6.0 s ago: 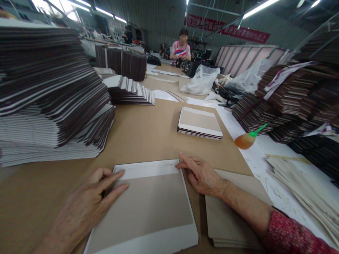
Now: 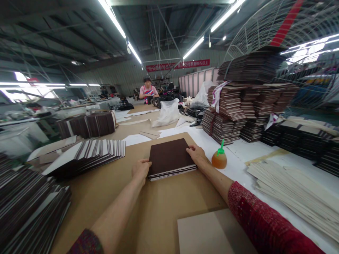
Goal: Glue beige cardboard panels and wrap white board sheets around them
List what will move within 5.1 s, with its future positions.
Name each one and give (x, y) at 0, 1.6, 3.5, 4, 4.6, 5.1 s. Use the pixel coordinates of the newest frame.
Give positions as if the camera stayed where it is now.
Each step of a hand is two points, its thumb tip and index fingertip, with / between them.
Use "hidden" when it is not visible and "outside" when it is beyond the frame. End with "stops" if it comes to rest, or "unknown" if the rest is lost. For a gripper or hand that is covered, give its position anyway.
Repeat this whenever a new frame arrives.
brown-backed board with beige panel: (171, 156) (174, 149) stops
tall stack of white boards: (26, 212) (26, 212) outside outside outside outside
right hand: (187, 148)/(188, 148) (141, 208)/(136, 205) (67, 248)/(73, 221) (89, 222)/(91, 203) (88, 224)/(85, 220) outside

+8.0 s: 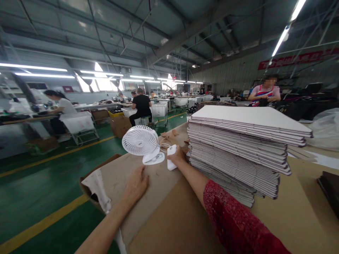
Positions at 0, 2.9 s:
small white desk fan: (142, 143) (149, 162)
left hand: (151, 173)/(147, 167) (149, 205)/(146, 180)
right hand: (171, 150)/(174, 147) (170, 177)/(164, 163)

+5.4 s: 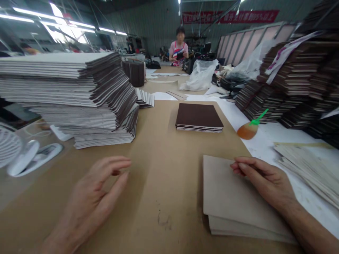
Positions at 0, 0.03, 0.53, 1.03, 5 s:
white board sheet with brown back: (56, 58) (56, 58) (56, 58) (56, 58) (77, 53)
left hand: (138, 173)/(142, 164) (138, 173)/(142, 164) (167, 168)/(169, 171) (165, 164)/(166, 164) (82, 57)/(73, 50)

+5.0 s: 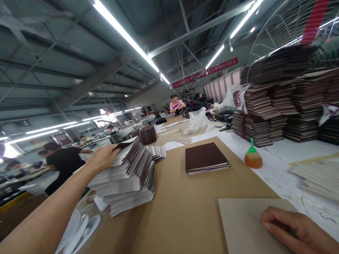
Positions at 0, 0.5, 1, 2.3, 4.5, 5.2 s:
white board sheet with brown back: (118, 148) (102, 137) (107, 155) (107, 227) outside outside
left hand: (121, 152)/(117, 149) (98, 139)/(89, 138) (122, 151)/(120, 149) outside/(123, 240) unknown

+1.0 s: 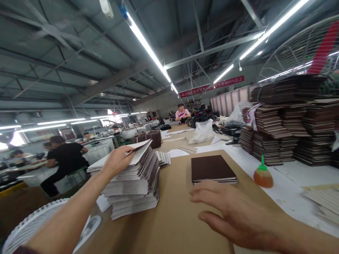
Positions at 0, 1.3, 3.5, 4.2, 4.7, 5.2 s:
white board sheet with brown back: (123, 155) (132, 222) outside stops
amber glue bottle with green nozzle: (263, 177) (263, 177) (263, 177) (260, 173) (285, 220) outside
left hand: (137, 152)/(135, 150) outside/(149, 236) unknown

